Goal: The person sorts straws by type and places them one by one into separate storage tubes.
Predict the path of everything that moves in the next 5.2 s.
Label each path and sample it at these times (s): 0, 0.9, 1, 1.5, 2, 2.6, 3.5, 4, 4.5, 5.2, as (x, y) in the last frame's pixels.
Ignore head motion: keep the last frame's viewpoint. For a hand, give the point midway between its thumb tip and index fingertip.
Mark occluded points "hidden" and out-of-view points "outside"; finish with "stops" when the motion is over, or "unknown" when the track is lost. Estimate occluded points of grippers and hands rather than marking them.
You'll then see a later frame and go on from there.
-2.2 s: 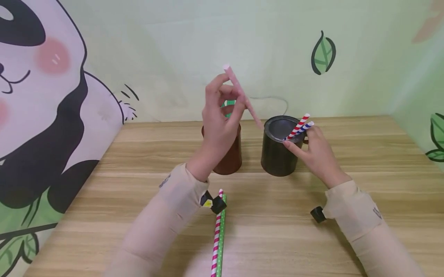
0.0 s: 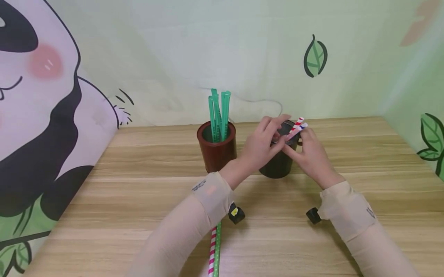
magenta and white striped straw: (212, 245) (212, 245) (212, 245) (212, 245) (212, 245) (212, 245) (215, 235) (211, 235) (208, 236) (207, 236)
left hand: (280, 128) (259, 136) (255, 140) (235, 161) (223, 175) (212, 193) (214, 206) stops

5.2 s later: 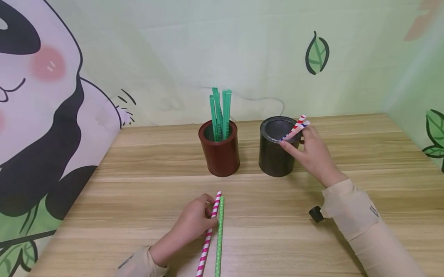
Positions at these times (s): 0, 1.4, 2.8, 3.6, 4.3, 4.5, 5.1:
magenta and white striped straw: (209, 235) (222, 161) (265, 107) (281, 115) (283, 131) (290, 133) (290, 133)
left hand: (213, 206) (220, 143) (260, 105) (272, 118) (275, 124) (266, 129) (233, 156)

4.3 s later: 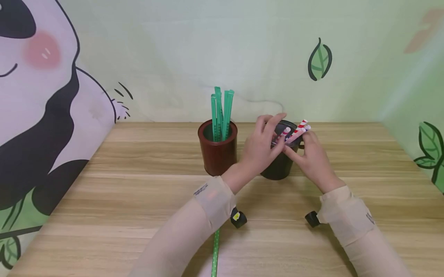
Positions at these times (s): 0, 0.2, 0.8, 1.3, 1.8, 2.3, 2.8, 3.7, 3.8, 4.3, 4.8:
green polka-dot straw: (216, 249) (216, 249) (216, 249) (216, 249) (216, 249) (216, 240) (214, 241) (213, 237) (213, 235) (214, 231) (227, 209)
left hand: (277, 127) (269, 131) (234, 157) (222, 183) (218, 198) (219, 206) (219, 208) (217, 200) (218, 197) (219, 191) (227, 173)

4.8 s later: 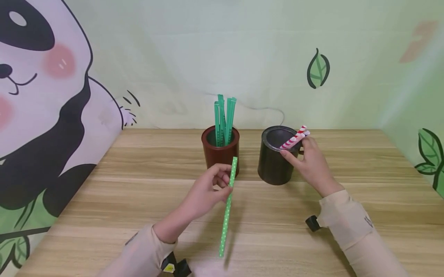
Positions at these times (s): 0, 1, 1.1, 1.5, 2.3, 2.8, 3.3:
green polka-dot straw: (228, 207) (256, 119) (258, 113) (268, 116) (277, 125) (280, 135) (283, 140)
left hand: (230, 176) (248, 109) (250, 106) (259, 109) (270, 126) (275, 136) (274, 138)

